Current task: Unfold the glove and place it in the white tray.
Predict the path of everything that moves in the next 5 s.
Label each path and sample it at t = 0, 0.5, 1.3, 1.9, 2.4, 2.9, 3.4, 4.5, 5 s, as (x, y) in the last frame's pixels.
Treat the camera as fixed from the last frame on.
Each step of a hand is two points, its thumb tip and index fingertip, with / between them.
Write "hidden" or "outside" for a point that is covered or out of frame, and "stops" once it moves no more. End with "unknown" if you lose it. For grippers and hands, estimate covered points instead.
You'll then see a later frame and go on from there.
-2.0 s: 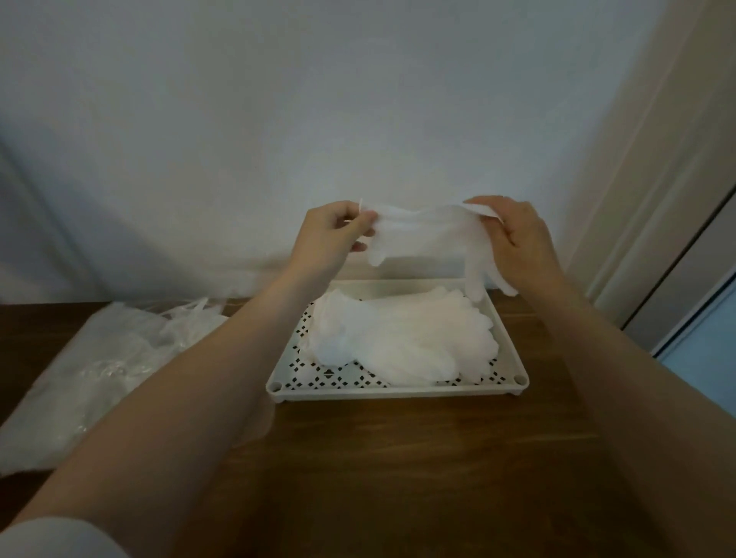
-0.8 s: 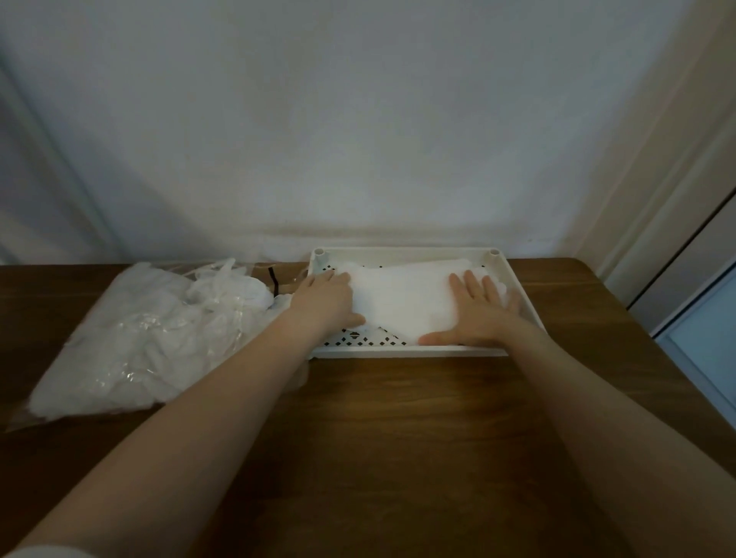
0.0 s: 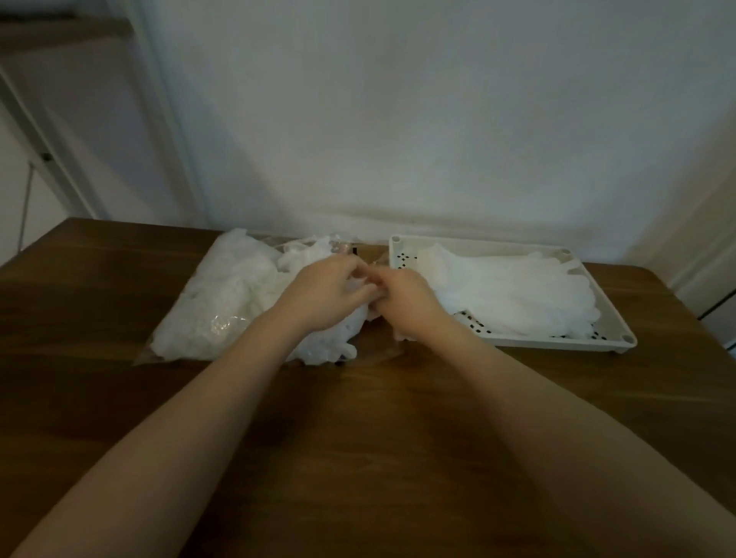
white disposable glove: hidden (362, 281) (399, 285) (402, 268) (490, 209) (504, 288) (528, 260) (515, 278) (500, 287)
left hand: (380, 283)/(375, 268) (355, 260)/(351, 287) (412, 302)/(395, 284) (371, 292)/(370, 295) (371, 322)/(362, 321) (512, 218)/(490, 226) (458, 214)/(477, 205) (452, 266)/(456, 274) (455, 296)/(420, 302)
right hand: (372, 291)/(360, 278) (368, 274)/(387, 257) (396, 251)/(383, 258) (420, 267)/(407, 254) (513, 208)/(530, 188) (558, 169)/(479, 215) (526, 244)/(509, 240) (518, 309)/(517, 301) (496, 331)/(521, 285)

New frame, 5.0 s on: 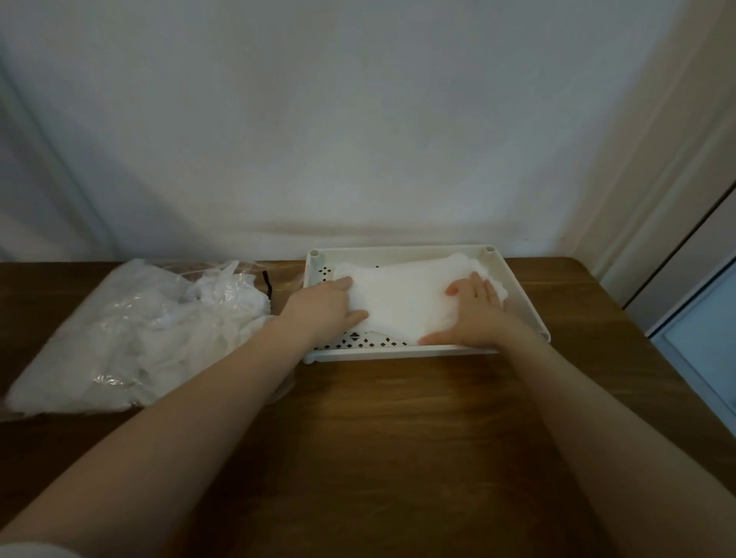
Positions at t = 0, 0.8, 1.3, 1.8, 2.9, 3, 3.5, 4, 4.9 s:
white disposable glove: hidden (254, 354) (254, 354) (274, 310) (323, 305) (355, 304) (410, 330) (451, 287) (406, 293)
left hand: (371, 309)/(342, 317) (247, 271)/(264, 261) (229, 269)/(258, 281) (273, 314)/(277, 289) (290, 256)/(300, 251) (284, 247)/(296, 240) (412, 289)/(389, 294) (389, 262)/(393, 262) (336, 274)/(329, 271)
right hand: (418, 340)/(446, 289) (258, 353)/(266, 353) (251, 359)/(238, 338) (282, 278)/(286, 305) (347, 261)/(325, 253) (363, 250)/(359, 252) (403, 288)/(404, 282) (481, 260)/(479, 264) (415, 326)/(429, 264)

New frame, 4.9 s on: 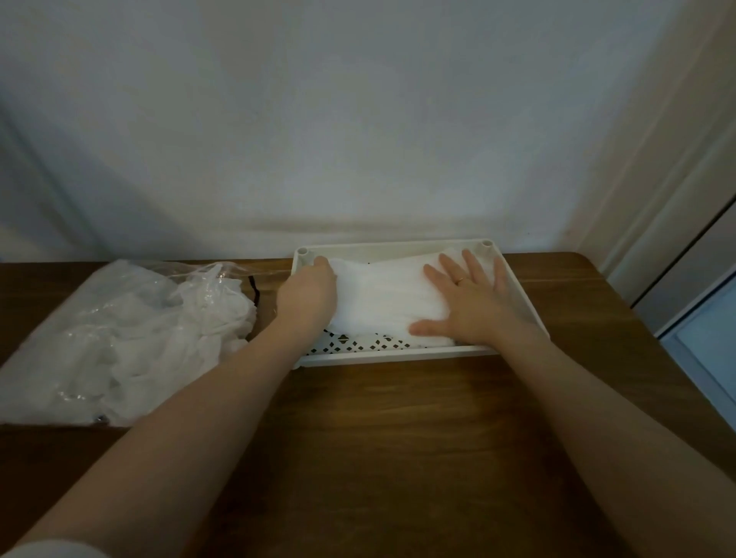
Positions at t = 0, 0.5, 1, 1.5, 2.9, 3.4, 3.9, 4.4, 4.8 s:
white disposable glove: (397, 295) (394, 292) (362, 322) (362, 322) (362, 322) hidden hidden hidden hidden
white disposable glove: hidden hidden hidden (99, 381) (222, 343) (226, 357) (221, 452) (386, 407) (451, 303)
clear plastic bag of gloves: (127, 345) (127, 345) (112, 340) (104, 339) stops
left hand: (325, 273)/(319, 270) (323, 277)/(317, 275) (225, 252)/(249, 254) (244, 324)/(240, 323) (244, 350)/(245, 349) (272, 277)/(291, 255) (322, 284)/(329, 278) (360, 288)/(365, 269) (374, 287)/(375, 269)
right hand: (407, 328)/(424, 261) (411, 335)/(434, 259) (232, 349)/(237, 348) (253, 303)/(241, 316) (331, 262)/(307, 271) (347, 272)/(369, 285) (376, 280)/(363, 308) (431, 333)/(398, 305) (465, 271)/(471, 276)

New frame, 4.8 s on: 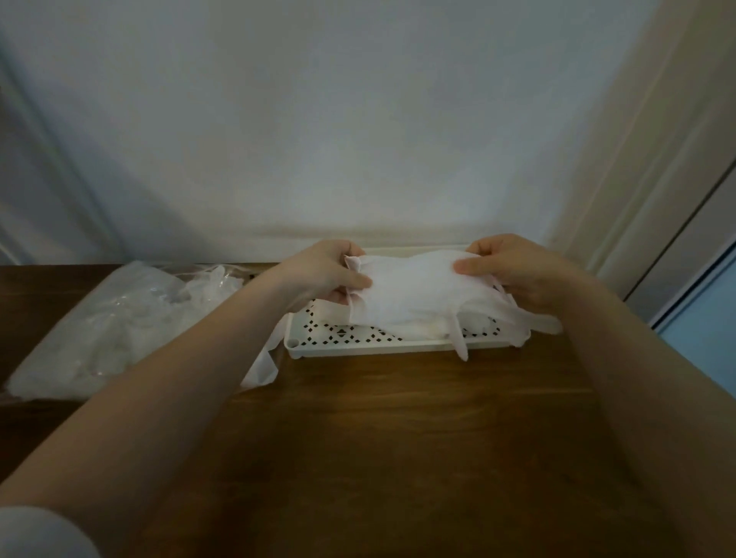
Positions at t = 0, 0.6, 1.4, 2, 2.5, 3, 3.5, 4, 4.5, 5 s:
white disposable glove: (425, 288) (390, 280) (381, 290) (308, 316) (308, 316) (308, 316) (308, 316) hidden hidden hidden
white disposable glove: (265, 362) hidden hidden (227, 361) (261, 293) (267, 307) (248, 350) (315, 329) (384, 265) (396, 283)
left hand: (370, 284)/(370, 269) (334, 274)/(356, 287) (364, 311)/(340, 287) (246, 263)/(260, 255) (259, 290)/(261, 288) (259, 284)/(251, 294) (283, 268)/(283, 254) (288, 265)/(292, 278) (325, 211)/(329, 233) (346, 253)/(344, 263)
right hand: (451, 270)/(457, 275) (385, 309)/(383, 269) (397, 316)/(424, 266) (236, 351)/(252, 353) (310, 263)/(290, 266) (336, 296)/(322, 266) (291, 313)/(292, 306) (377, 294)/(374, 311) (441, 234)/(441, 247) (452, 245)/(434, 228)

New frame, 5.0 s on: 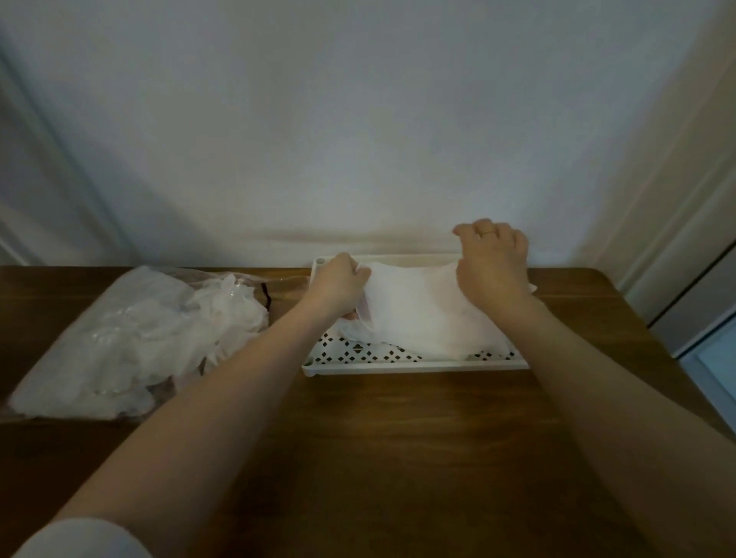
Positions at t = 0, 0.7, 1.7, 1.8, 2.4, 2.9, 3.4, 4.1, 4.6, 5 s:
white disposable glove: (423, 305) (432, 306) (274, 392) (274, 392) (274, 392) (274, 392) (274, 392) hidden hidden hidden
white disposable glove: hidden hidden hidden (144, 388) (105, 370) (124, 395) (187, 376) (179, 537) hidden (311, 459)
clear plastic bag of gloves: (138, 343) (138, 343) (119, 344) (120, 347) (129, 347) (122, 346) stops
left hand: (364, 263)/(361, 273) (427, 302)/(428, 277) (207, 281)/(230, 276) (210, 297)/(230, 297) (256, 331)/(245, 305) (241, 333)/(237, 295) (260, 329)/(263, 293) (286, 295)/(288, 305) (321, 226)/(314, 249) (327, 226)/(346, 251)
right hand: (478, 256)/(458, 236) (399, 342)/(417, 279) (235, 348)/(235, 299) (238, 356)/(237, 320) (288, 270)/(265, 287) (301, 318)/(293, 306) (342, 289)/(329, 265) (403, 339)/(377, 330) (378, 307)/(362, 315) (430, 259)/(409, 277)

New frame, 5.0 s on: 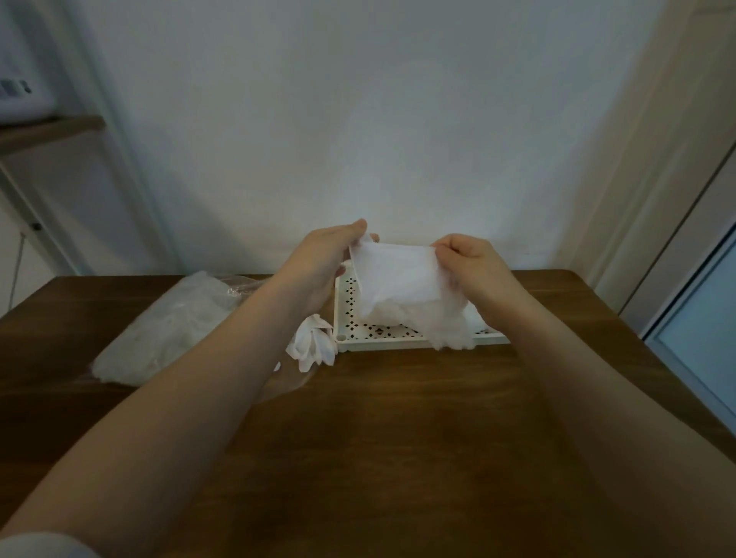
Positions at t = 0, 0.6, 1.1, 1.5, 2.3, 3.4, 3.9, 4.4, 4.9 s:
white disposable glove: (408, 288) (436, 268) (442, 230) (448, 244) (425, 282) (382, 282) (382, 282) (382, 282) hidden
white disposable glove: hidden hidden hidden hidden (291, 316) (318, 315) (351, 298) (356, 293) (380, 298)
left hand: (366, 221)/(379, 239) (397, 242)/(395, 242) (390, 223)/(386, 222) (400, 261)/(407, 261) (390, 312)/(366, 318) (303, 260)/(314, 258) (322, 276)/(320, 282) (277, 313)/(285, 310) (374, 276)/(373, 286)
right hand: (439, 246)/(425, 259) (434, 228)/(429, 253) (464, 232)/(465, 240) (471, 279)/(455, 273) (435, 335)/(465, 279) (323, 284)/(316, 294) (361, 270)/(358, 264) (358, 281)/(351, 265) (383, 260)/(386, 250)

